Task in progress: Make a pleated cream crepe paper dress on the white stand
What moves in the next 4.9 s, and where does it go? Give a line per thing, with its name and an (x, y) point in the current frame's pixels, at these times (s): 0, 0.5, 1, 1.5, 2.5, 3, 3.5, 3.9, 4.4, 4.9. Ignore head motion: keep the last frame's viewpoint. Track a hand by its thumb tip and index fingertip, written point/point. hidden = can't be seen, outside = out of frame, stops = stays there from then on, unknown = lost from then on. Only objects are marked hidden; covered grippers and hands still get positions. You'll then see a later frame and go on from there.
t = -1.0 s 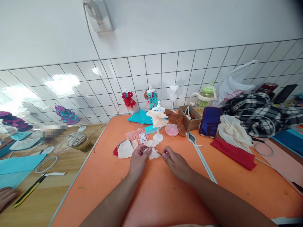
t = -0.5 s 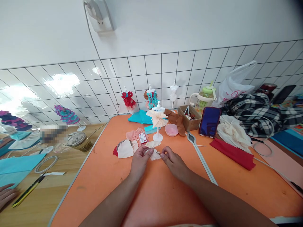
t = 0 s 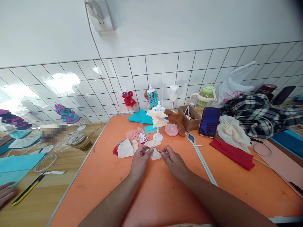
small pleated cream crepe paper piece: (154, 151) (155, 152) (155, 152) (156, 152) (156, 151) (154, 153) (162, 161) (163, 157) (174, 130) (174, 128)
white dress stand with cream pleated dress: (158, 121) (158, 121) (158, 121) (158, 121) (158, 121) (158, 121) (158, 121) (158, 121) (158, 121) (162, 129)
black thread snips: (160, 153) (161, 153) hidden hidden (165, 147) (177, 155) (190, 156) stops
left hand: (152, 150)/(152, 148) (153, 150)/(152, 147) (153, 150)/(152, 148) (155, 151)/(154, 148) (153, 150)/(153, 147) (154, 151)/(153, 147) (165, 162)/(158, 157) (164, 158)/(155, 153) (157, 133)/(149, 120) (167, 120)/(166, 122)
right hand: (163, 153)/(164, 156) (163, 153)/(164, 156) (164, 153)/(165, 157) (163, 152)/(164, 158) (167, 148)/(169, 152) (174, 150)/(174, 146) (162, 158)/(163, 157) (162, 157)/(161, 156) (175, 131)/(174, 125) (182, 130)/(180, 125)

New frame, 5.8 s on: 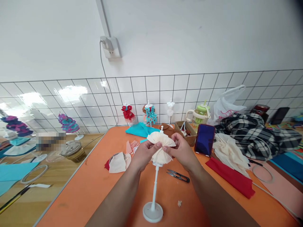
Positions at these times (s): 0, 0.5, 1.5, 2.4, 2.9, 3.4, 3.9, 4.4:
small pleated cream crepe paper piece: (162, 148) (161, 149) (162, 154) (161, 150) (155, 150) (157, 147) (159, 151) (166, 150)
white dress stand with cream pleated dress: (159, 156) (159, 156) (159, 161) (159, 158) (153, 154) (157, 151) (159, 153) (166, 151)
left hand: (162, 144)/(163, 143) (165, 148)/(164, 149) (167, 161)/(165, 158) (165, 155)/(166, 150) (153, 145)/(158, 143) (156, 150)/(160, 143) (162, 155)/(153, 132) (170, 160)/(156, 132)
right hand: (163, 147)/(173, 142) (165, 148)/(173, 142) (165, 148)/(174, 140) (165, 145)/(173, 137) (165, 150)/(168, 143) (160, 149)/(161, 149) (165, 154)/(168, 131) (166, 150)/(175, 126)

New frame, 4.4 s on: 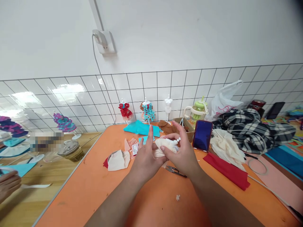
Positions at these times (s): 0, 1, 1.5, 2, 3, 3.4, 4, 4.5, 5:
white dress stand with cream pleated dress: (163, 148) (155, 129) (156, 128) (157, 129) stops
large cream crepe paper sheet: (227, 148) (227, 148) (227, 148) (223, 137) (149, 204) (137, 193) (118, 206) (123, 190) (123, 188)
left hand: (167, 156)/(153, 129) (160, 129)/(156, 119) (162, 129)/(161, 124) (159, 132)/(151, 119) (132, 178)/(136, 174) (97, 184)/(100, 180) (112, 205)/(116, 178) (110, 201)/(113, 172) (122, 176)/(125, 161)
right hand: (163, 147)/(173, 123) (177, 159)/(173, 154) (176, 166)/(171, 162) (216, 142)/(220, 137) (158, 180)/(162, 177) (160, 173)/(164, 172) (157, 226)/(139, 188) (151, 210)/(147, 175) (157, 176)/(155, 163)

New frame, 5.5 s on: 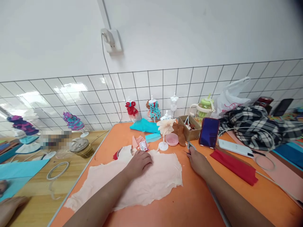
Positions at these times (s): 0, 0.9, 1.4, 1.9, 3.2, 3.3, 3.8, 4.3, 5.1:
black thread snips: (188, 149) (192, 165) (195, 175) (188, 189) (184, 186) (184, 187) (185, 189) stops
large cream crepe paper sheet: (142, 181) (166, 171) (167, 155) (166, 153) (167, 156) stops
left hand: (153, 165)/(153, 165) (160, 160)/(158, 159) (176, 182)/(172, 164) (171, 175)/(170, 175) (172, 176)/(171, 177) stops
right hand: (188, 155)/(188, 155) (194, 145)/(196, 131) (193, 178)/(195, 184) (183, 175)/(181, 186) (179, 174)/(178, 184) (179, 174)/(178, 183) (180, 176)/(179, 185) (180, 177)/(179, 187) (180, 177)/(179, 187)

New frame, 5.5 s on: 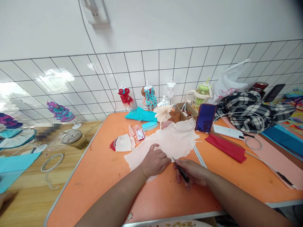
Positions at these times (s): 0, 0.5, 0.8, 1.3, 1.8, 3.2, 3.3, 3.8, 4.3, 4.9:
black thread snips: (181, 171) (181, 169) (181, 166) (181, 165) (180, 166) (177, 160) (177, 160) (172, 163) (174, 160) (176, 156)
large cream crepe paper sheet: (164, 142) (164, 142) (164, 142) (164, 142) (165, 143) (151, 158) (152, 162) (144, 159) (148, 159) (147, 156)
left hand: (168, 161)/(170, 162) (168, 162)/(171, 162) (169, 162)/(171, 162) (169, 162)/(172, 162) (168, 162)/(172, 162) (143, 144)/(144, 150) (145, 150)/(143, 154) (141, 148)/(143, 149) (143, 153)/(148, 151) (147, 153)/(147, 141)
right hand: (176, 159)/(174, 168) (175, 158)/(174, 166) (175, 156)/(174, 165) (174, 156)/(177, 165) (173, 155)/(175, 165) (169, 152)/(174, 161) (169, 152)/(175, 162) (165, 154)/(164, 164) (169, 145)/(167, 146) (169, 146)/(164, 149)

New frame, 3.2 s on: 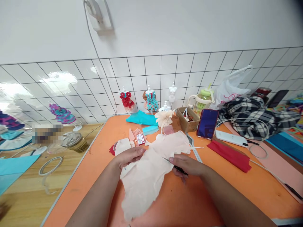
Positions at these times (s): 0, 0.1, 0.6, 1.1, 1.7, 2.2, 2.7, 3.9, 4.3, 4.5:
black thread snips: (178, 168) (178, 168) (173, 171) (175, 167) (177, 163) (170, 161) hidden hidden hidden hidden
large cream crepe paper sheet: (151, 165) (152, 169) (144, 165) (148, 165) (147, 163) (154, 168) (155, 172) (156, 170) (157, 171) (158, 174)
left hand: (144, 150)/(144, 156) (145, 156)/(143, 160) (141, 153)/(143, 154) (143, 159)/(149, 157) (147, 160)/(147, 147) (152, 153)/(153, 145) (156, 160)/(156, 155) (161, 163)/(159, 156) (162, 165)/(160, 156) (164, 167)/(163, 162)
right hand: (170, 159)/(176, 169) (171, 160)/(177, 170) (166, 161)/(164, 172) (170, 151)/(168, 152) (170, 153)/(165, 155) (163, 162)/(164, 164) (168, 160)/(169, 166) stops

